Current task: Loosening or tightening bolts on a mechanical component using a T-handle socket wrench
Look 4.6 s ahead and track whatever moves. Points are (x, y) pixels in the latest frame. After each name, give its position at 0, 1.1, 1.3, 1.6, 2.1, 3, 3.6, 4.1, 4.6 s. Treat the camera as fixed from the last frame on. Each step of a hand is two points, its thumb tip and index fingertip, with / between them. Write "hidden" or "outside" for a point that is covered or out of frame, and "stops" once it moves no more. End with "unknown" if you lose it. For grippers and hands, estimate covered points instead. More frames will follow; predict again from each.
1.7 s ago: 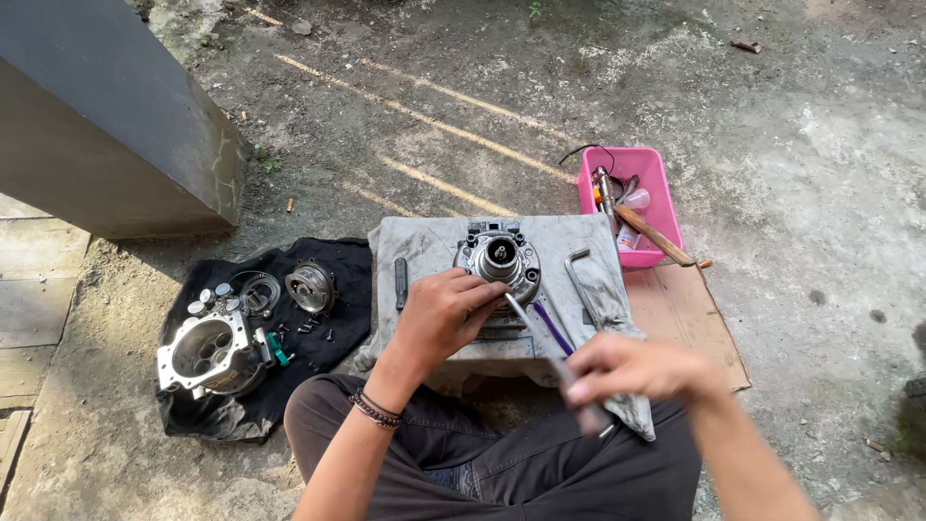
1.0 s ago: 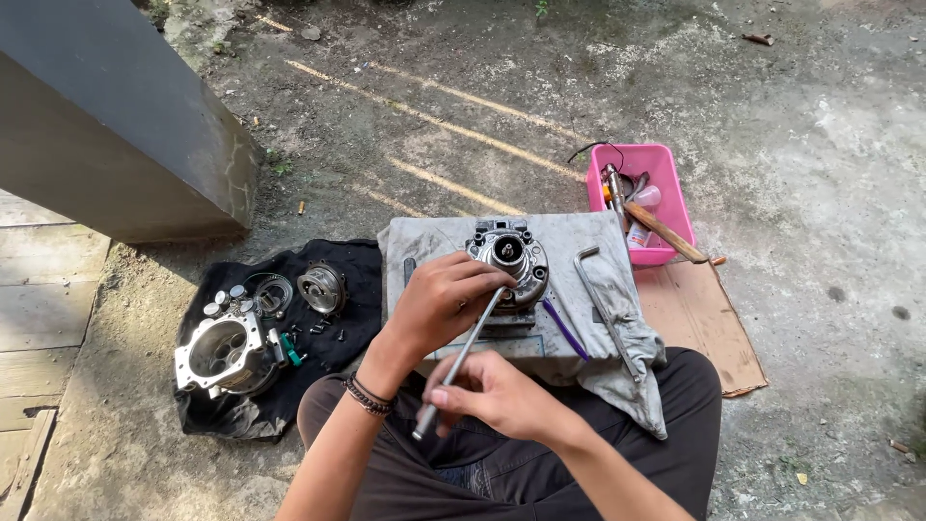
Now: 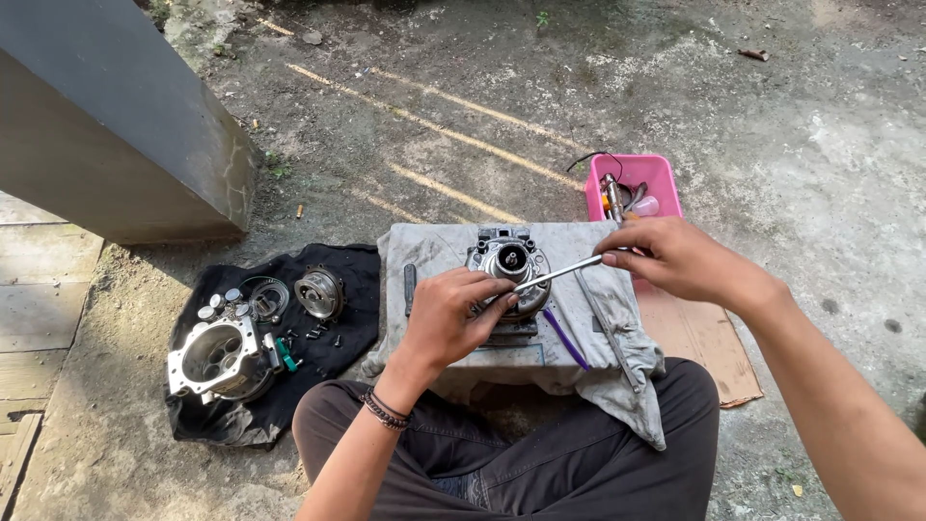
long silver L-shaped hex wrench: (567, 269) (560, 364) (490, 378) (457, 355) (579, 327) (555, 261) (578, 323) (462, 356) (542, 377)
left hand: (508, 297)/(510, 289) (500, 308)/(509, 295) (493, 313)/(512, 298) (495, 313)/(511, 298) (504, 308)/(518, 291) (510, 298)/(511, 296) (509, 300)/(514, 301) (500, 316)/(516, 304) (498, 308)/(519, 296)
right hand: (611, 260)/(602, 257) (583, 415)/(591, 424) (477, 429)/(471, 442) (418, 393)/(406, 400) (620, 357)/(604, 346) (588, 246)/(576, 246) (618, 351)/(613, 363) (421, 391)/(411, 396) (548, 422)/(537, 425)

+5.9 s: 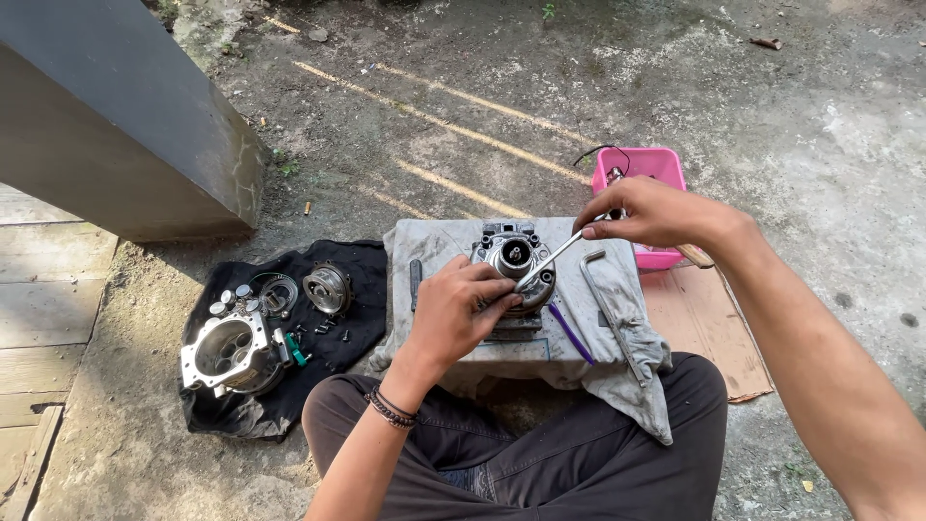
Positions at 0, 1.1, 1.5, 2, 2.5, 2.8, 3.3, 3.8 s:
long silver L-shaped hex wrench: (556, 253) (469, 363) (494, 375) (585, 295) (566, 257) (555, 253) (583, 318) (467, 356)
left hand: (515, 296)/(516, 289) (500, 311)/(523, 301) (502, 302)/(527, 291) (515, 300)/(523, 287) (517, 292)/(519, 285) (516, 294)/(518, 288) (516, 300)/(520, 299) (505, 314)/(520, 297)
right hand: (585, 236)/(574, 237) (445, 399)/(432, 409) (477, 420)/(472, 427) (632, 306)/(624, 298) (599, 242)/(592, 242) (583, 229)/(574, 230) (626, 338)/(633, 353) (438, 392)/(424, 394)

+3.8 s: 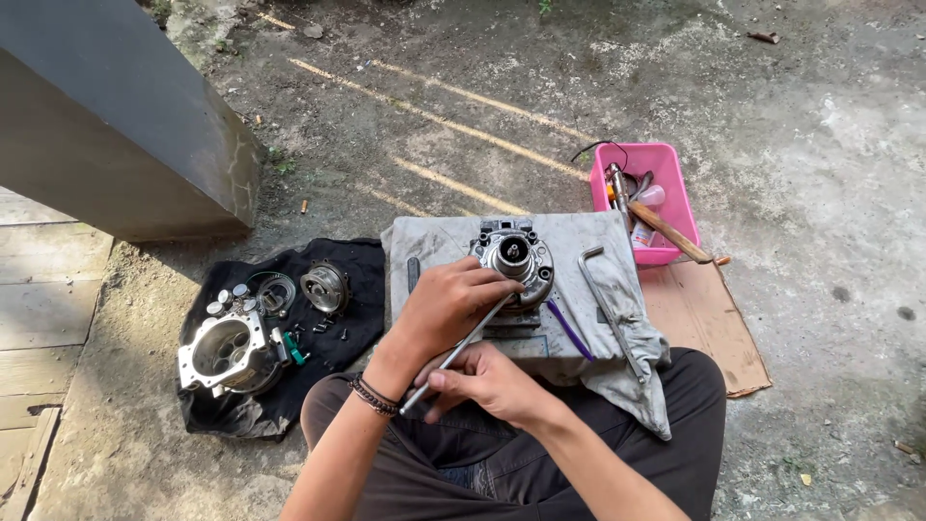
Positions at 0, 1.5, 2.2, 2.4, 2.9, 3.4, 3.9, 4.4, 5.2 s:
long silver L-shaped hex wrench: (462, 346) (556, 253) (577, 310) (522, 373) (455, 347) (526, 368) (573, 278) (561, 255) (569, 341)
left hand: (499, 304)/(514, 287) (513, 289)/(514, 286) (507, 291)/(511, 291) (493, 305)/(507, 291) (496, 301)/(510, 288) (495, 296)/(515, 280) (505, 293)/(509, 284) (508, 291)/(510, 284) (494, 301)/(506, 289)
right hand: (433, 382)/(419, 384) (589, 231)/(579, 232) (615, 328)/(625, 353) (527, 423)/(529, 444) (421, 381)/(408, 388) (527, 419)/(529, 430) (618, 278)/(616, 271) (599, 237)/(590, 236) (606, 383)/(624, 394)

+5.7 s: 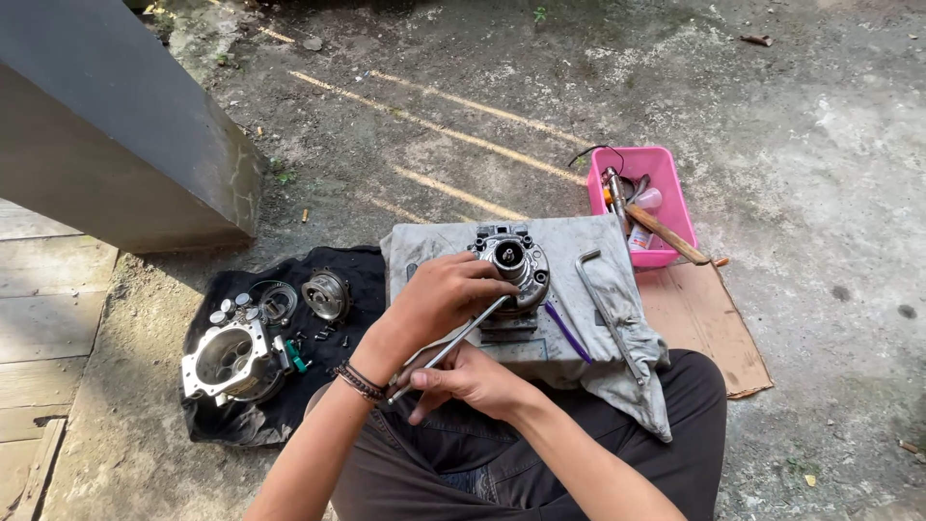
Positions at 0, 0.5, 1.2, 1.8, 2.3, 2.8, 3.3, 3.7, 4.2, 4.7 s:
long silver L-shaped hex wrench: (456, 342) (530, 361) (565, 270) (551, 257) (549, 363) (451, 350) (544, 353) (572, 283) (549, 258) (574, 307)
right hand: (415, 382)/(401, 379) (539, 411)/(534, 414) (612, 264)/(598, 257) (588, 240)/(578, 242) (572, 420)/(575, 430) (413, 384)/(401, 386) (566, 396)/(552, 392) (619, 283)/(611, 276) (579, 237)/(574, 239) (618, 331)/(623, 345)

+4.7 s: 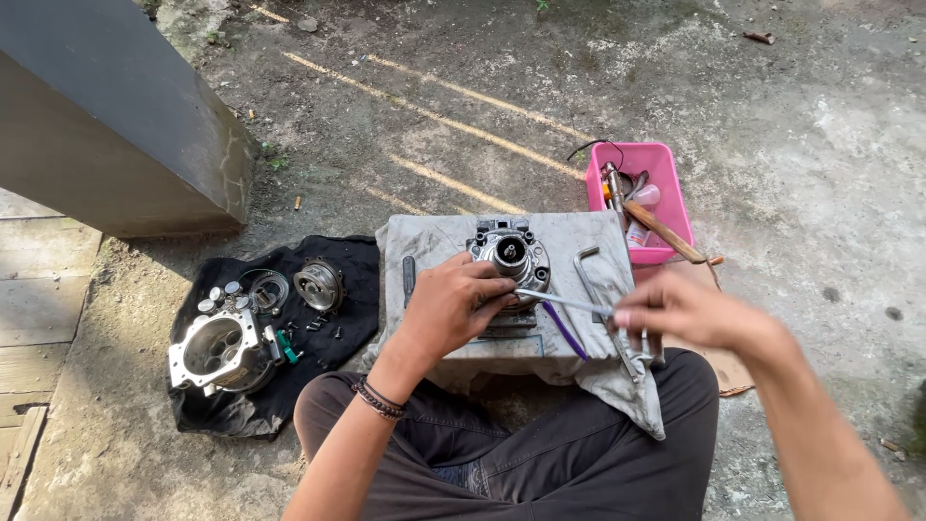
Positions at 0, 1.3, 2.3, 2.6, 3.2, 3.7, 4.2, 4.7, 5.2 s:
long silver L-shaped hex wrench: (577, 304) (545, 354) (487, 355) (533, 355) (583, 283) (567, 271) (569, 288) stops
left hand: (506, 298)/(512, 286) (509, 314)/(531, 232) (531, 313)/(523, 234) (530, 312)/(521, 230) (536, 318)/(526, 224) (536, 316)/(526, 227) (536, 315)/(526, 230) (532, 313)/(523, 229) (528, 312)/(520, 232)
right hand: (621, 329)/(625, 343) (550, 346)/(546, 369) (463, 351)/(472, 360) (541, 366)/(543, 406) (594, 288)/(574, 279) (575, 272)/(570, 276) (578, 293)/(569, 289) (572, 296)/(576, 299) (565, 300)/(585, 310)

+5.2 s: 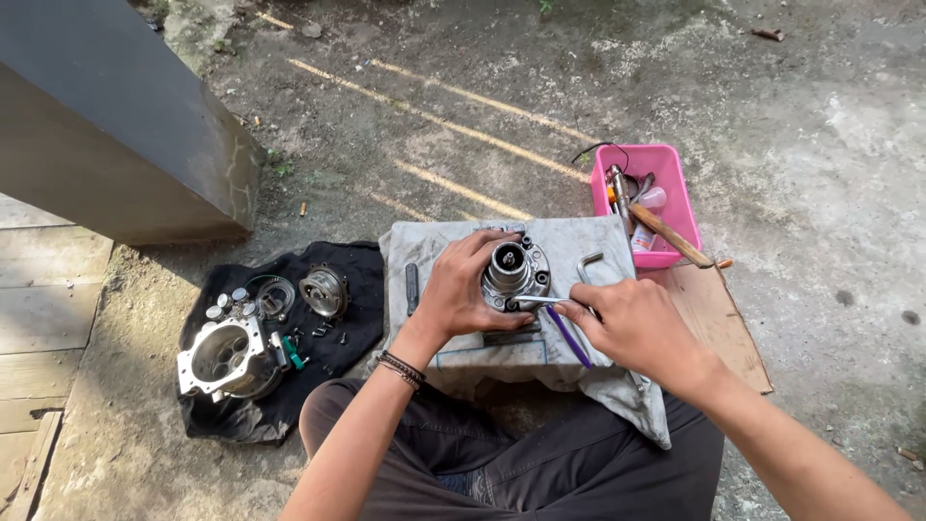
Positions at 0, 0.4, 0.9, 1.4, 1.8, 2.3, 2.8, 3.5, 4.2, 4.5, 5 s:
long silver L-shaped hex wrench: (572, 301) (576, 303) (566, 347) (578, 339) (584, 309) (572, 298) (563, 228) (529, 217) (572, 280) (573, 272) (565, 260)
round metal compressor assembly: (511, 275) (513, 275) (515, 279) (516, 280) (507, 280) (511, 277) (494, 273) stops
left hand: (528, 319)/(518, 238) (528, 319)/(520, 240) (529, 316)/(523, 246) (537, 327)/(524, 240) (465, 239)/(489, 209) (490, 212)/(516, 225) (441, 245)/(445, 233) (444, 292)/(422, 265) (492, 285)/(501, 266) (506, 278)/(518, 264) (507, 281)/(516, 271)
right hand: (565, 306)/(585, 317) (582, 305)/(622, 322) (582, 349)/(585, 376) (591, 355)/(593, 369) (547, 331)/(553, 334) (516, 323)/(530, 315) (544, 242)/(542, 266) (520, 229)/(523, 252) (590, 287)/(572, 278) (586, 275)/(567, 266) (572, 259)/(567, 257)

